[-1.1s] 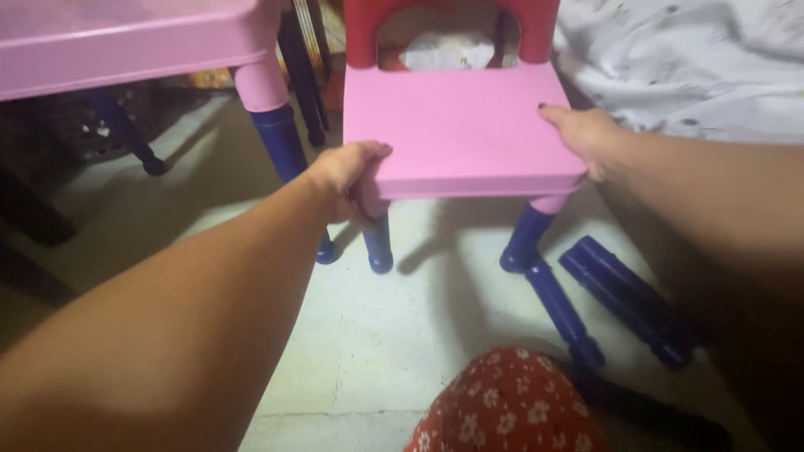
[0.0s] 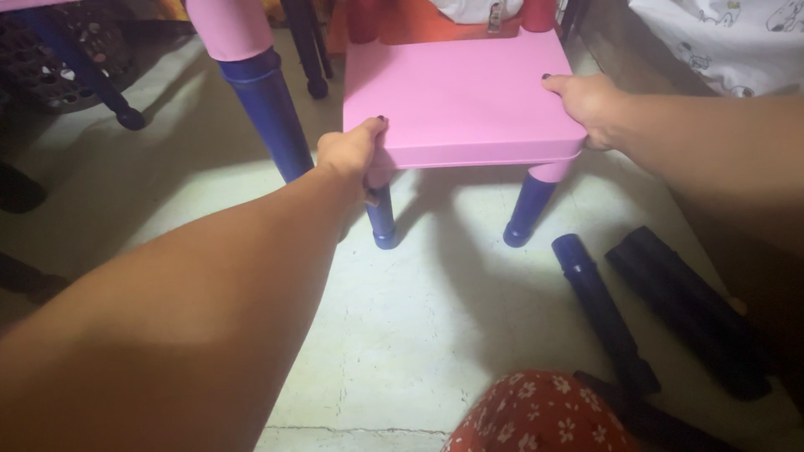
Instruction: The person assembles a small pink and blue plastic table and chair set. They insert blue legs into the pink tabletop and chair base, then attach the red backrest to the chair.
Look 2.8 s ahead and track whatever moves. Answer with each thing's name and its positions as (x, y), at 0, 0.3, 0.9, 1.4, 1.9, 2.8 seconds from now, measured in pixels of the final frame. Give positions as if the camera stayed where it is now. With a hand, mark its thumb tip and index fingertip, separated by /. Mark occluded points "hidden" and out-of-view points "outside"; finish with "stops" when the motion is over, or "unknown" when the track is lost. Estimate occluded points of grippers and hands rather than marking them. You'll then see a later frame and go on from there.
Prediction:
pink chair with blue legs and red backrest: (459, 103) (456, 105) (439, 109) stops
pink plastic chair seat without legs: hidden hidden outside outside outside (189, 347)
left hand: (382, 117)/(374, 142) (376, 120)/(369, 139) (284, 196)/(297, 211) (58, 422)/outside (61, 431)/(70, 432) (234, 343)/(231, 348)
right hand: (546, 80)/(537, 92) (544, 82)/(537, 96) (363, 125)/(372, 126) (165, 364)/(190, 352) (149, 418)/(196, 367) (305, 377)/(324, 360)

